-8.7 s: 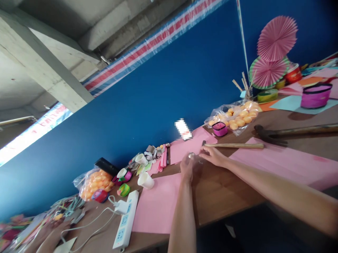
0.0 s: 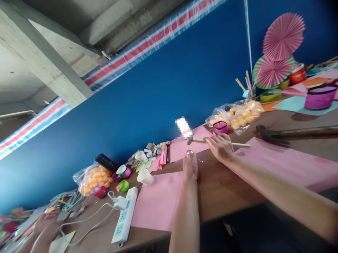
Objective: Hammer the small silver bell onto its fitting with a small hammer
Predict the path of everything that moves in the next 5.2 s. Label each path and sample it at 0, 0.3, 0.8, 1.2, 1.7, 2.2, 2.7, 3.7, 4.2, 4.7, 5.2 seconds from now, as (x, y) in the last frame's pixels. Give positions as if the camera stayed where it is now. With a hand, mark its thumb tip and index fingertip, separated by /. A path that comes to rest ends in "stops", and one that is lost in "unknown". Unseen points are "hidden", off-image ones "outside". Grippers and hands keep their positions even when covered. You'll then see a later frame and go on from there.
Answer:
small wooden-handled hammer: (215, 143) (215, 145) (214, 147) (214, 146) (227, 142) (227, 147) stops
left hand: (187, 154)/(188, 152) (186, 154)/(188, 153) (186, 154)/(188, 153) (186, 154)/(188, 153) (186, 154)/(187, 152) (189, 154)/(186, 151) (192, 154)/(188, 150) (194, 154)/(190, 150) (197, 154)/(192, 150) stops
right hand: (208, 142)/(204, 139) (206, 145)/(202, 144) (205, 147)/(201, 146) (206, 146)/(201, 144) (214, 142)/(213, 142) (206, 150)/(205, 151) unknown

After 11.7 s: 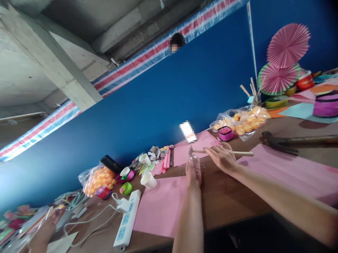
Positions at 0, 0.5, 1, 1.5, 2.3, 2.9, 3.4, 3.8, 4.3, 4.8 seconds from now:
small wooden-handled hammer: (218, 153) (229, 148) (235, 150) (237, 152) stops
small silver bell: (193, 158) (190, 159) (192, 159) (192, 159) (193, 158) (195, 159) (196, 159) (198, 158) (199, 157) (200, 157)
left hand: (191, 158)/(193, 156) (187, 160)/(190, 157) (189, 160)/(190, 157) (188, 159)/(192, 157) (190, 159)/(192, 157) (192, 159)/(192, 155) (191, 159)/(189, 155) (199, 158)/(194, 152) (202, 159)/(197, 152) (203, 160)/(198, 155)
right hand: (209, 155)/(203, 152) (217, 147)/(214, 146) (223, 147)/(221, 147) (224, 149)/(222, 149) (206, 164)/(206, 167) (207, 162)/(205, 164) (207, 159)/(205, 161) stops

